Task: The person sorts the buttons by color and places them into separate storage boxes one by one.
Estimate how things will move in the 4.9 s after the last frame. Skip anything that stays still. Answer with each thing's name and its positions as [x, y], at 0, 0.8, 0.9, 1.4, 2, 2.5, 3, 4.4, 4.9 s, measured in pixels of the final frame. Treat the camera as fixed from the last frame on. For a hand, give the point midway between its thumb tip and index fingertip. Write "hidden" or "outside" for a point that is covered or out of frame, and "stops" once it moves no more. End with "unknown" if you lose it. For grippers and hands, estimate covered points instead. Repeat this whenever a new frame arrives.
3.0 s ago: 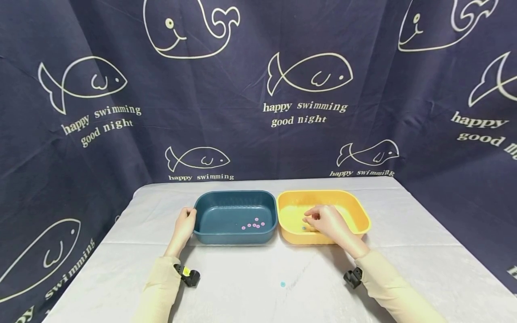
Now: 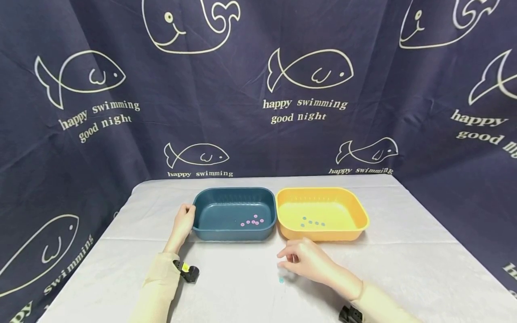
small light blue button: [281, 280] [281, 281] [281, 281] [282, 281] [281, 281] [280, 271] [281, 257] [288, 226] [293, 221]
right hand: [283, 263] [286, 280] [286, 282] [287, 285] [287, 284] [285, 272] [286, 259] [293, 227] [298, 221]

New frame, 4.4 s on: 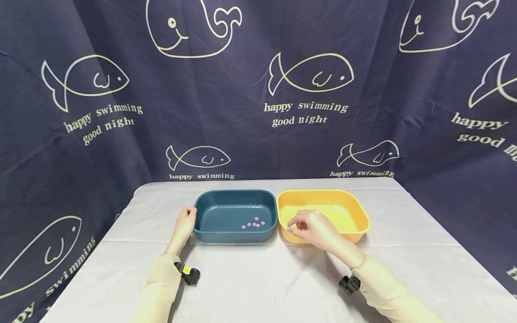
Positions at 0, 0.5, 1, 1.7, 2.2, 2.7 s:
small light blue button: [289, 228] [293, 223] [296, 220] [300, 217] [301, 216] hidden
right hand: [294, 229] [299, 223] [301, 220] [305, 216] [306, 215] unknown

